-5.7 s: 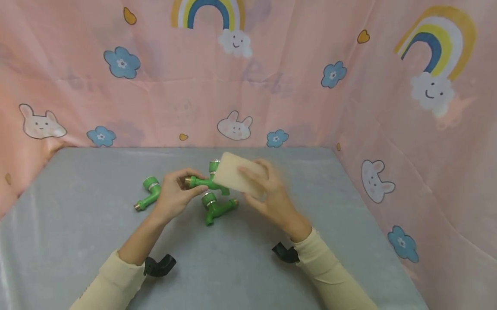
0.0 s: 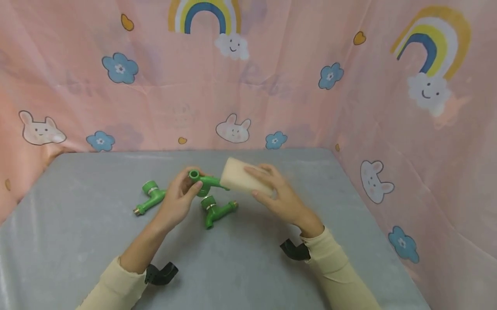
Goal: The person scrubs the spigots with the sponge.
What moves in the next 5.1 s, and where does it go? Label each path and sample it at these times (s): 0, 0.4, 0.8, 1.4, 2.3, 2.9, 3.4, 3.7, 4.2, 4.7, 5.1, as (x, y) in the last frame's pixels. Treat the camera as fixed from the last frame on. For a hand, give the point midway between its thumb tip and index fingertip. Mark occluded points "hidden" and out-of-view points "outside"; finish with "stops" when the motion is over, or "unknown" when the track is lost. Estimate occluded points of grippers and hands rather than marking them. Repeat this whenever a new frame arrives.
beige rectangular sponge: (245, 177) (255, 174) (244, 172) (241, 175) (256, 166) (253, 178) (241, 185) (251, 181) (231, 183) (238, 174) (236, 177)
green plastic spigot: (206, 182) (203, 178) (205, 179) (205, 184) (201, 182) (204, 180) (211, 188) (201, 181) (199, 182) stops
left hand: (210, 179) (205, 174) (206, 176) (209, 179) (206, 178) (207, 175) (217, 179) (200, 171) (203, 177) (207, 176) (211, 177)
right hand: (257, 178) (263, 176) (256, 177) (254, 178) (265, 172) (262, 176) (252, 182) (260, 177) (240, 189) (248, 182) (246, 184)

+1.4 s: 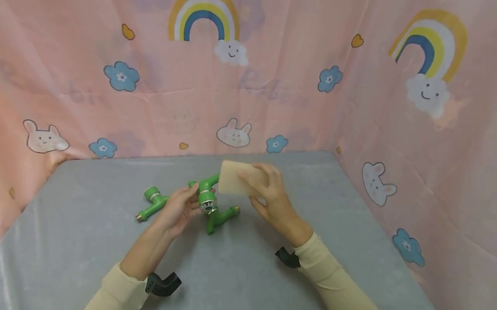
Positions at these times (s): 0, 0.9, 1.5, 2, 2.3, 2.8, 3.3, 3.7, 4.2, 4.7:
beige rectangular sponge: (241, 179) (257, 170) (254, 182) (242, 189) (252, 185) (232, 187) (239, 179) (237, 182) (229, 189) (255, 171)
green plastic spigot: (207, 189) (202, 187) (205, 184) (212, 192) (202, 186) (200, 187) (197, 181) (199, 184) (202, 199) (198, 194)
left hand: (210, 184) (207, 183) (208, 180) (218, 184) (201, 176) (204, 182) (208, 181) (212, 182) (205, 190) (196, 188)
right hand: (255, 183) (266, 176) (263, 180) (253, 186) (261, 182) (241, 193) (249, 186) (247, 189) (242, 195) (264, 178)

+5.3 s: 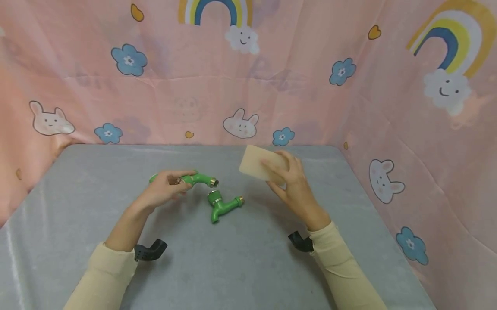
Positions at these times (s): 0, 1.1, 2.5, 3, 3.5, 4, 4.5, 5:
beige rectangular sponge: (262, 164) (261, 168) (261, 169) (262, 168) (254, 169) (241, 174) (257, 170) (239, 180)
green plastic spigot: (196, 179) (187, 198) (189, 208) stops
green plastic spigot: (153, 179) (153, 179) (160, 189) (158, 169) (184, 163) (210, 173) (209, 170) (211, 179)
left hand: (202, 179) (195, 192) (164, 200) (167, 175) (185, 167) (213, 175) (210, 176) (215, 182)
right hand: (271, 171) (270, 174) (270, 175) (271, 175) (264, 175) (252, 180) (264, 177) (251, 186)

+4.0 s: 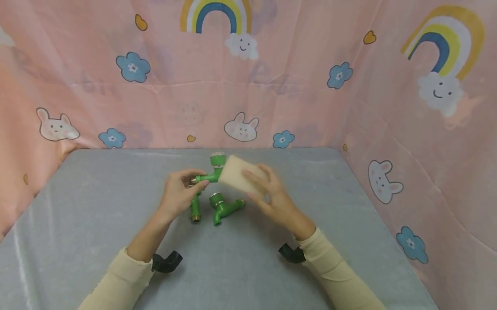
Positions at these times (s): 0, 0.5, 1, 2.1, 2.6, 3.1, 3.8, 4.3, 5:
beige rectangular sponge: (242, 176) (258, 172) (241, 182) (260, 167) (256, 172) (264, 165) (265, 171) (248, 183) (254, 187)
green plastic spigot: (214, 173) (213, 171) (214, 181) (224, 179) (225, 180) (225, 182) (221, 180) (221, 184) (229, 189)
left hand: (215, 178) (213, 178) (218, 184) (221, 182) (223, 181) (222, 182) (217, 181) (223, 186) (224, 188)
right hand: (253, 182) (265, 179) (253, 187) (269, 175) (266, 179) (273, 170) (272, 174) (258, 185) (263, 185)

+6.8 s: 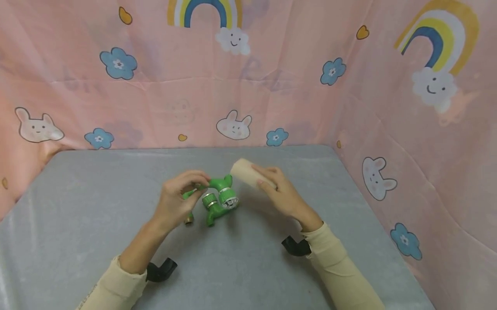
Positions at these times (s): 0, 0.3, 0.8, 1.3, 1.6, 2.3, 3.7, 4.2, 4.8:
beige rectangular sponge: (252, 176) (241, 184) (244, 176) (249, 183) (243, 178) (248, 170) (246, 177) (235, 177) (248, 177)
green plastic spigot: (223, 189) (230, 200) (224, 192) (217, 190) (213, 189) (205, 185) (203, 185) (205, 187) (213, 182)
left hand: (216, 189) (223, 197) (218, 189) (213, 184) (212, 185) (205, 175) (204, 169) (213, 171) (215, 178)
right hand: (261, 173) (254, 178) (254, 176) (258, 180) (253, 182) (257, 174) (256, 177) (245, 182) (255, 180)

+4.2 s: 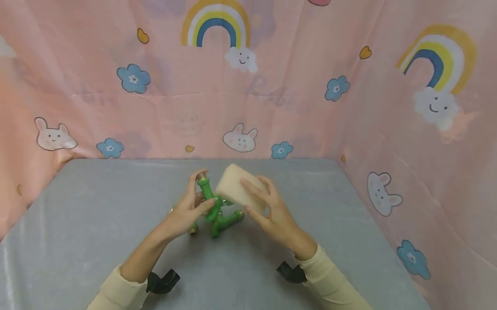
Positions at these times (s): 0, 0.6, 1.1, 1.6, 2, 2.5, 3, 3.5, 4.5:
beige rectangular sponge: (241, 189) (253, 190) (244, 194) (241, 193) (256, 185) (239, 194) (246, 188) (248, 188) (257, 191)
green plastic spigot: (211, 198) (219, 193) (216, 191) (216, 189) (215, 190) (216, 190) (216, 191) (219, 197) (221, 199)
left hand: (219, 183) (221, 189) (221, 190) (221, 193) (218, 193) (221, 195) (219, 194) (222, 198) (222, 201)
right hand: (250, 194) (260, 193) (255, 199) (252, 196) (262, 192) (250, 200) (255, 195) (259, 195) (267, 194)

